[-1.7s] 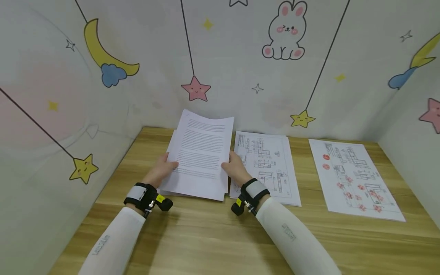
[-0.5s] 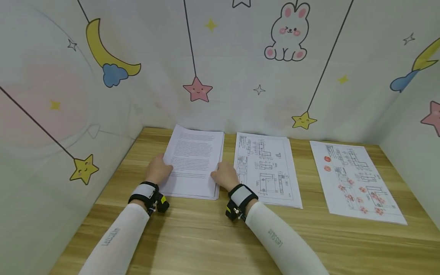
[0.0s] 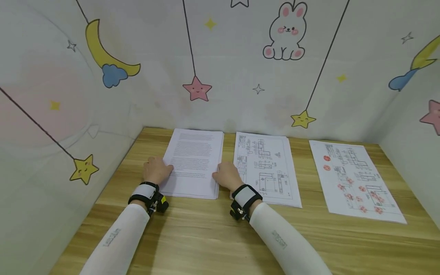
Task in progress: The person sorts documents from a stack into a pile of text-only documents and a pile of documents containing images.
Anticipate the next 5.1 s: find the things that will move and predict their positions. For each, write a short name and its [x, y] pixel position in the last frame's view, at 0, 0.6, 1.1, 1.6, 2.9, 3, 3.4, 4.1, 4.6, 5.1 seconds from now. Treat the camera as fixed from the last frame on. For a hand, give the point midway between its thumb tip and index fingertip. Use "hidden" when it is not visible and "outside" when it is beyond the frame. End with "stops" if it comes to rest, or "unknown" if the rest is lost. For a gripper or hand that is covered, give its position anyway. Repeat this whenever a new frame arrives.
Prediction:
left hand: [164, 165] [188, 149] [217, 151] [242, 152] [277, 169] [280, 172] [299, 188] [325, 212] stops
right hand: [212, 175] [226, 159] [251, 153] [280, 155] [350, 179] [355, 182] [360, 185] [361, 184] stops

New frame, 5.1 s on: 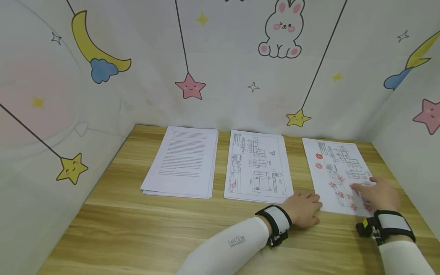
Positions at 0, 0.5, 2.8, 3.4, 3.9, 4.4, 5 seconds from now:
diagram sheet with red stamps: [344, 173] [342, 174] [324, 166] [304, 158] [285, 154] [261, 159] [259, 161]
left hand: [316, 212] [315, 212] [304, 175] [275, 166] [253, 160] [235, 161] [232, 161]
right hand: [357, 183] [362, 181] [346, 178] unknown

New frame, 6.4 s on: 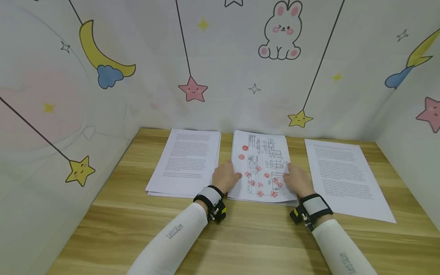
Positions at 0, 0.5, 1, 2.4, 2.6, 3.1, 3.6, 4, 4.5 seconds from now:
left hand: [233, 170] [233, 170] [232, 167] [256, 172] [259, 172] [283, 182] [314, 206] [318, 213] [318, 212]
right hand: [282, 168] [281, 173] [287, 169] [351, 180] [351, 181] [351, 181] [350, 181] [350, 182] [349, 177]

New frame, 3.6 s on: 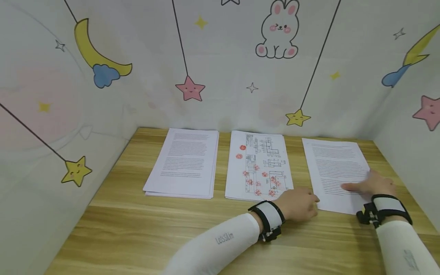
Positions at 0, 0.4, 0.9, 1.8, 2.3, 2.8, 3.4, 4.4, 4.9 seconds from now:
printed text sheet: [342, 175] [342, 174] [339, 173] [347, 176] [342, 163] [314, 155] [269, 150] [224, 151] [203, 151]
left hand: [312, 205] [316, 211] [315, 211] [314, 210] [300, 184] [264, 154] [243, 151] [200, 152] [180, 152]
right hand: [347, 180] [347, 180] [346, 176] [372, 181] [368, 173] [335, 164] [292, 156] [248, 153] [226, 154]

